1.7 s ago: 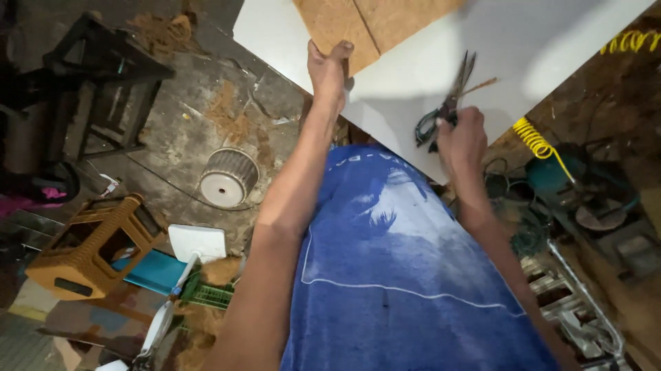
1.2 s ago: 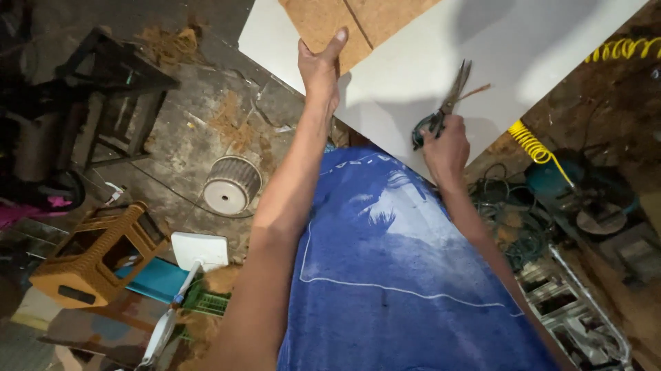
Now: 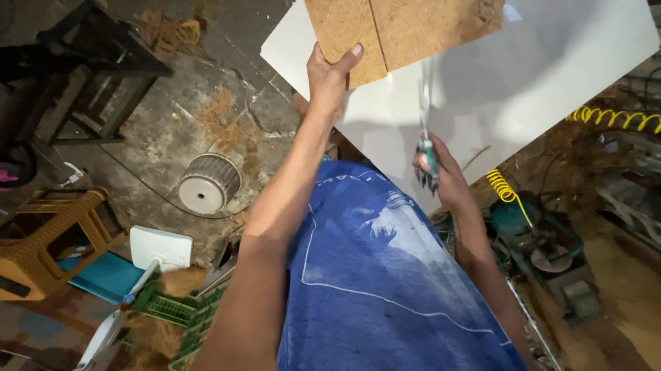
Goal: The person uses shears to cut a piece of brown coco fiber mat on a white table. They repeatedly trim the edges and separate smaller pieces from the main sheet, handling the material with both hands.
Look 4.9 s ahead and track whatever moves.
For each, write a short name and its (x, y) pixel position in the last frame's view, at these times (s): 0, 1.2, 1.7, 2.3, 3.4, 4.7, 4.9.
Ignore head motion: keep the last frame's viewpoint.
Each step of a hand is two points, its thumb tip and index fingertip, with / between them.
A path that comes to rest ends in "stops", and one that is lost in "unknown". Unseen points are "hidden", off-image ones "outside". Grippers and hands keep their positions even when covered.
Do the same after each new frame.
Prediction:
teal-handled shears: (426, 136) (389, 116) (385, 116) (390, 123) (395, 125) (397, 129) (403, 123)
brown coco fiber sheet: (429, 23) (418, 35) (429, 47) (432, 54) (445, 74) (444, 77) (453, 75)
rectangular coco fiber strip: (349, 31) (332, 40) (333, 44) (333, 47) (353, 68) (356, 80) (358, 82)
left hand: (360, 50)/(344, 32) (349, 56)/(331, 35) (351, 71)/(335, 48) (346, 51)/(327, 15) (365, 79)/(345, 45) (366, 75)/(335, 48) (372, 73)/(314, 55)
right hand: (418, 159)/(421, 133) (387, 143)/(384, 116) (382, 142)/(379, 115) (387, 153)/(392, 122) (390, 151)/(391, 128) (389, 152)/(401, 145) (396, 150)/(408, 138)

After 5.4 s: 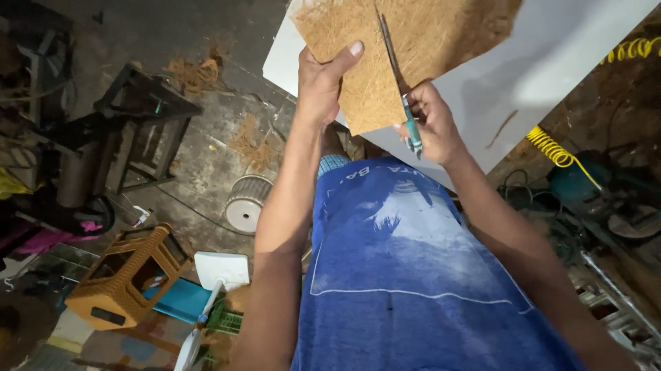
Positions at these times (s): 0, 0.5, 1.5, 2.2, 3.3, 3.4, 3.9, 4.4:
teal-handled shears: (404, 100) (401, 100) (398, 98) (398, 95) (401, 83) (401, 82) (392, 84) (394, 84)
brown coco fiber sheet: (444, 31) (436, 37) (432, 41) (423, 44) (420, 13) (424, 14) (409, 23) (408, 22)
rectangular coco fiber strip: (353, 63) (353, 64) (353, 67) (353, 68) (361, 76) (361, 77) (352, 74) (353, 73)
left hand: (360, 50)/(350, 25) (358, 51)/(346, 28) (358, 54)/(348, 36) (362, 56)/(313, 58) (366, 62)/(366, 44) (365, 62)/(366, 45) (358, 55)/(354, 45) (359, 54)/(354, 45)
right hand: (393, 125)/(410, 109) (395, 126)/(417, 111) (402, 124)/(412, 107) (402, 111)/(412, 106) (402, 104)/(405, 97) (400, 104)/(404, 95) (392, 109)/(392, 99) (391, 102)/(396, 94)

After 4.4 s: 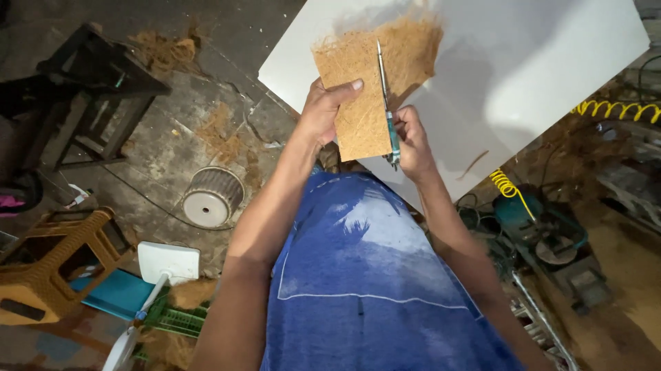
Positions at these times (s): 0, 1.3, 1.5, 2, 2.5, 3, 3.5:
teal-handled shears: (388, 111) (406, 84) stops
brown coco fiber sheet: (409, 56) (413, 41) stops
rectangular coco fiber strip: (356, 98) (316, 93) (323, 91) (349, 121) (331, 145) (261, 162) (180, 164)
left hand: (367, 83)/(361, 71) (308, 86)/(308, 82) (310, 86)/(311, 76) (356, 144)/(330, 95) (354, 180)/(299, 109) (274, 203)/(235, 134) (197, 203)/(151, 158)
right hand: (385, 129)/(390, 121) (407, 107)/(417, 99) (404, 112)/(411, 106) (363, 167)/(358, 122) (357, 158)/(346, 142) (272, 158)/(275, 137) (198, 157)/(201, 143)

